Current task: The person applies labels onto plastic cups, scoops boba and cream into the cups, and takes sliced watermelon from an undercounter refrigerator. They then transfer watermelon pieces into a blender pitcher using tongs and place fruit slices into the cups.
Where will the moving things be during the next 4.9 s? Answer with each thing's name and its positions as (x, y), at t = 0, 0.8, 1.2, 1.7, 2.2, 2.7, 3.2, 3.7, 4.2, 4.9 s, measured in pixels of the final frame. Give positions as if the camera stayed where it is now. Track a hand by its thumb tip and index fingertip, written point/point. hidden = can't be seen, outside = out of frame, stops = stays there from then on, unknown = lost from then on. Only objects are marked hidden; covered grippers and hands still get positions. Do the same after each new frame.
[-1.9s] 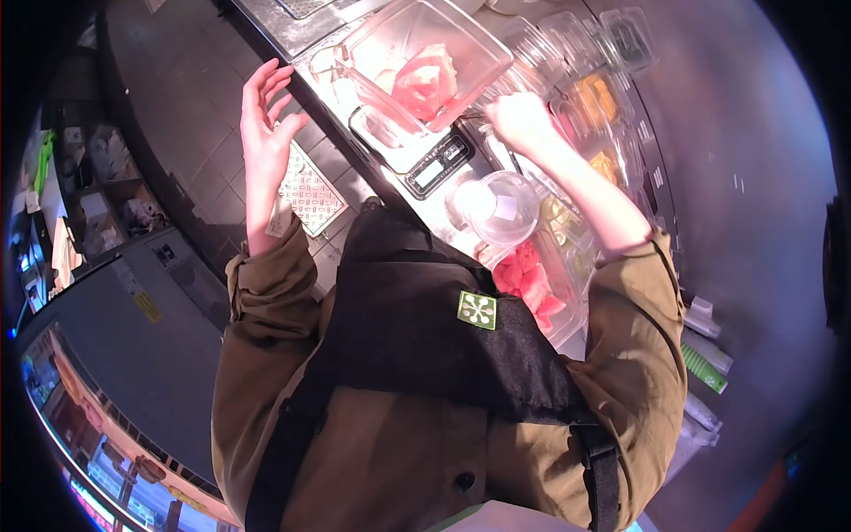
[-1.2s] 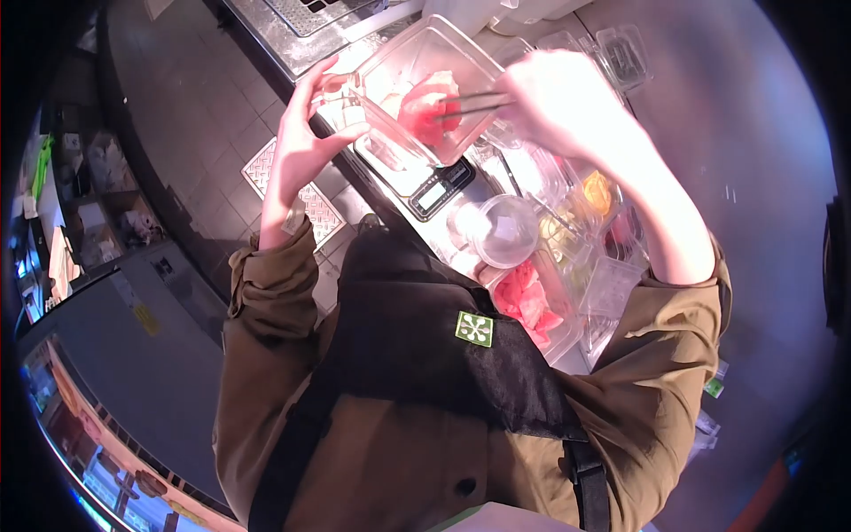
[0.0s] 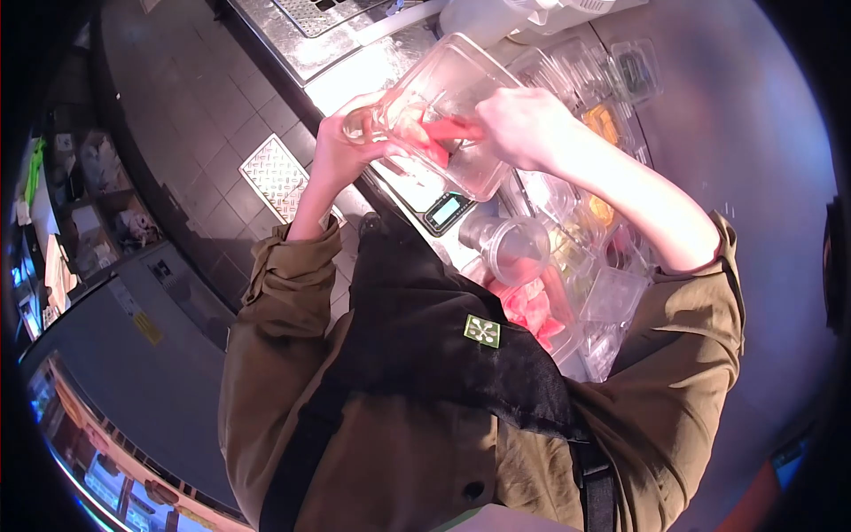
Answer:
clear blender pitcher: (445, 117) (445, 127) (445, 129) (447, 136) stops
metal tongs: (461, 128) (447, 116) (459, 118) (460, 142) (539, 157) (592, 336) (550, 347) (616, 312) (504, 173) (597, 347)
watermelon piece: hidden hidden hidden hidden hidden hidden (556, 325) (594, 270) (462, 166) hidden
left hand: (397, 149)/(386, 110) (398, 159)/(393, 122) (400, 158)/(390, 104) (401, 159)/(401, 103) (398, 156)/(403, 110) (299, 142)/(291, 111) (367, 154)/(349, 122) (307, 186)/(294, 161) (269, 231)/(256, 212) (302, 175)/(286, 151)
right hand: (499, 131)/(506, 132) (481, 119)/(487, 121) (487, 137)/(492, 135) (497, 148)/(496, 134) (580, 195)/(594, 178) (594, 355)/(597, 347) (543, 351)/(556, 339) (616, 340)/(617, 327) (542, 169)/(554, 160) (601, 370)/(597, 363)

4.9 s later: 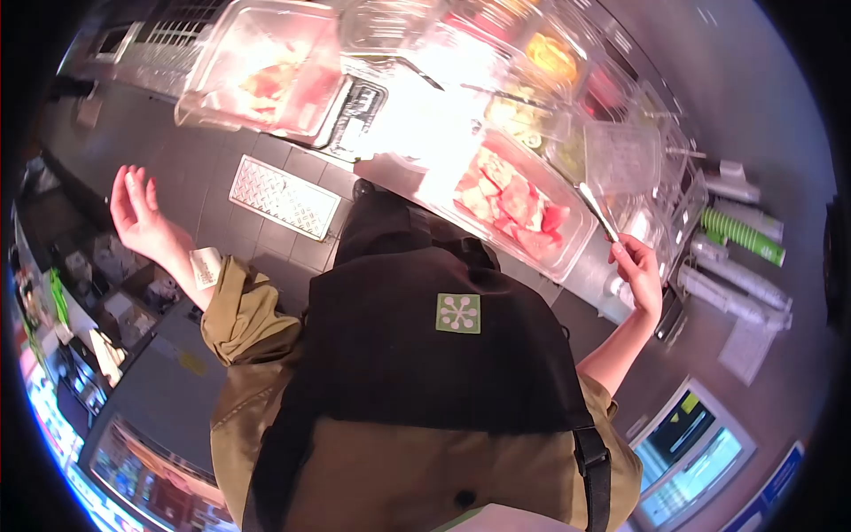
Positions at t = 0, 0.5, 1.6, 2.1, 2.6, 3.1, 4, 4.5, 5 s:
metal tongs: (598, 215) (575, 236) (573, 264) outside (274, 16) (293, 3) (354, 11) (440, 88) (277, 59)
watermelon piece: hidden hidden (544, 247) (279, 24) hidden hidden hidden hidden hidden
small watermelon piece: hidden hidden hidden hidden hidden hidden (255, 43) (371, 114) (315, 104)
left hand: (131, 178)/(125, 170) (134, 145)/(130, 135) (133, 152)/(128, 143) (133, 186)/(126, 178) (133, 244)/(127, 238) unknown
right hand: (615, 245)/(610, 238) (586, 256)/(596, 263) (586, 276)/(592, 281) (410, 1)/outside (281, 20)/outside outside outside (459, 81)/(473, 52) (265, 39)/(272, 35)

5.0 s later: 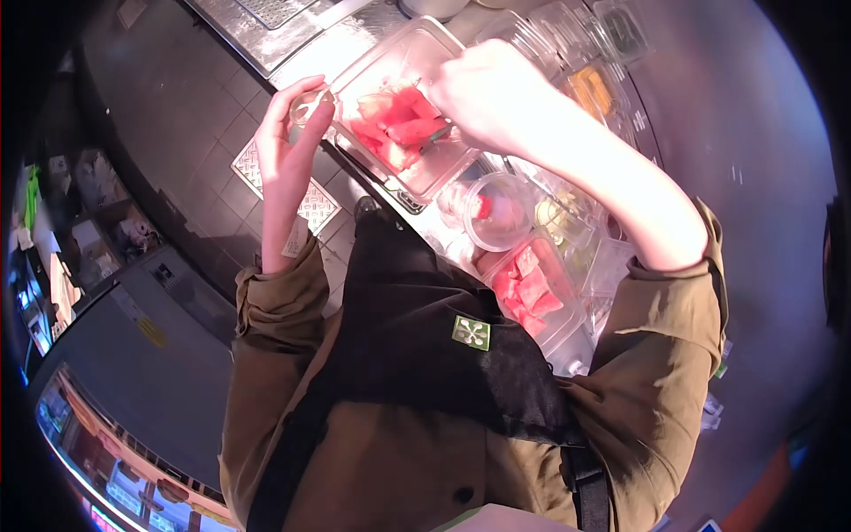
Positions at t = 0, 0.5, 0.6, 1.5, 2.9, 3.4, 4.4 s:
metal tongs: (436, 113) (602, 135) (628, 206) (551, 339) hidden (562, 340) (546, 367)
clear tub of sliced watermelon: (532, 287) (532, 287) (532, 287) (532, 287) (532, 287) (525, 293) (527, 317)
large clear tub lid: (609, 266) (609, 266) (609, 266) (609, 266) (524, 281) (529, 277) (536, 295)
large watermelon piece: (415, 130) (492, 114) (536, 175) (469, 196) stops
left hand: (328, 106)/(322, 82) (308, 106)/(303, 82) (272, 109)/(280, 93) (460, 260)/(467, 255) (513, 299)/(486, 291) (529, 326)/(524, 321) (541, 329)/(534, 330)
right hand: (459, 101)/(466, 100) (642, 165)/(640, 138) (659, 228)/(656, 209) (552, 360)/(566, 354) (565, 294)/(573, 287) (527, 366)/(521, 363) (497, 416)/(506, 409)

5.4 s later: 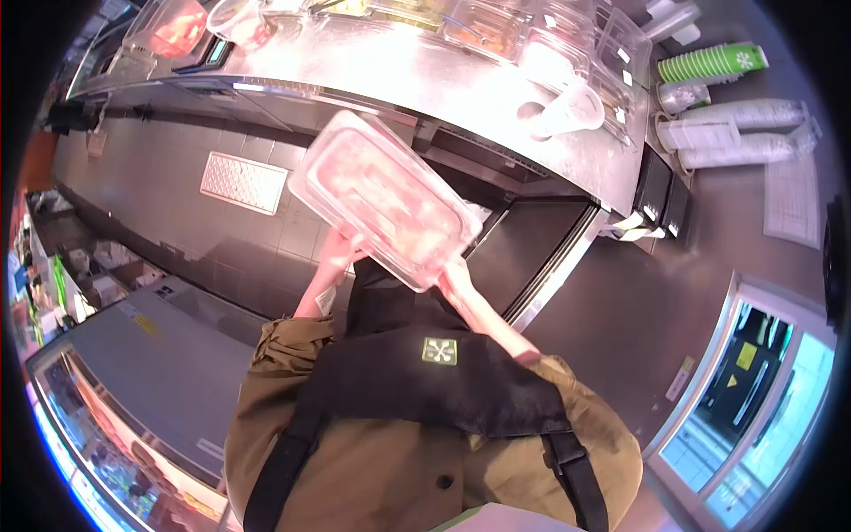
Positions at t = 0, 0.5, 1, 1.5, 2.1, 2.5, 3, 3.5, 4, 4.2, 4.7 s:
clear tub of sliced watermelon: (386, 202) (484, 210) hidden hidden hidden hidden hidden hidden hidden hidden hidden
large clear tub lid: (383, 197) (489, 203) hidden hidden hidden hidden hidden hidden hidden hidden hidden
translucent plastic cup: (569, 112) (569, 112) (569, 112) (569, 112) (405, 50) outside outside outside (278, 1) (281, 6) (284, 7)
left hand: (365, 231)/(364, 224) (466, 205)/(459, 196) (404, 198)/(402, 203) (318, 96)/(320, 97) (338, 62)/(343, 46) outside outside outside (273, 31)/(276, 7) (277, 36)/(274, 12) (282, 34)/(276, 13)
right hand: (434, 258)/(431, 246) (473, 256)/(476, 248) (472, 163)/(471, 163) (467, 180)/(476, 184) (398, 72)/(436, 64) outside outside outside outside outside outside

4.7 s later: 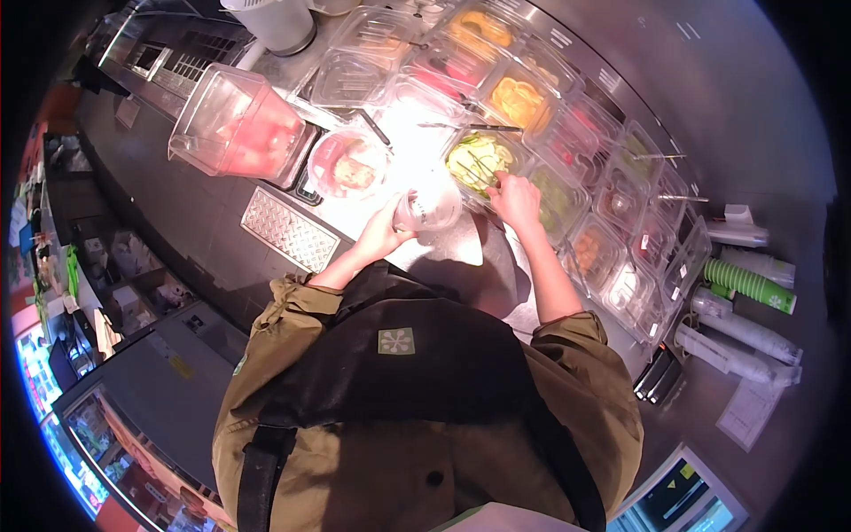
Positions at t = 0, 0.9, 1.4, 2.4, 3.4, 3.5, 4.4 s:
clear blender pitcher: (237, 124) (237, 124) (237, 124) (237, 124) (237, 124) (237, 124) (122, 124)
translucent plastic cup: (428, 205) (429, 198) (413, 207) (407, 211) stops
metal tongs: (480, 173) (519, 195) (504, 203) hidden hidden hidden hidden
small clear bin lid: (555, 199) (555, 199) (555, 199) (494, 170) (287, 350) hidden hidden
white and green label: hidden hidden hidden hidden (174, 298) (175, 304) (133, 102)
left hand: (417, 236)/(410, 189) (422, 224)/(410, 180) (414, 224)/(408, 192) (285, 187)/(292, 185) (116, 224)/(110, 222) (128, 217)/(116, 214) (113, 134)/(118, 134)
right hand: (491, 190)/(498, 179) (534, 217)/(532, 198) (498, 210)/(513, 196) (485, 197)/(483, 181) (180, 301)/(179, 292) (177, 301)/(178, 290) (126, 86)/(142, 69)

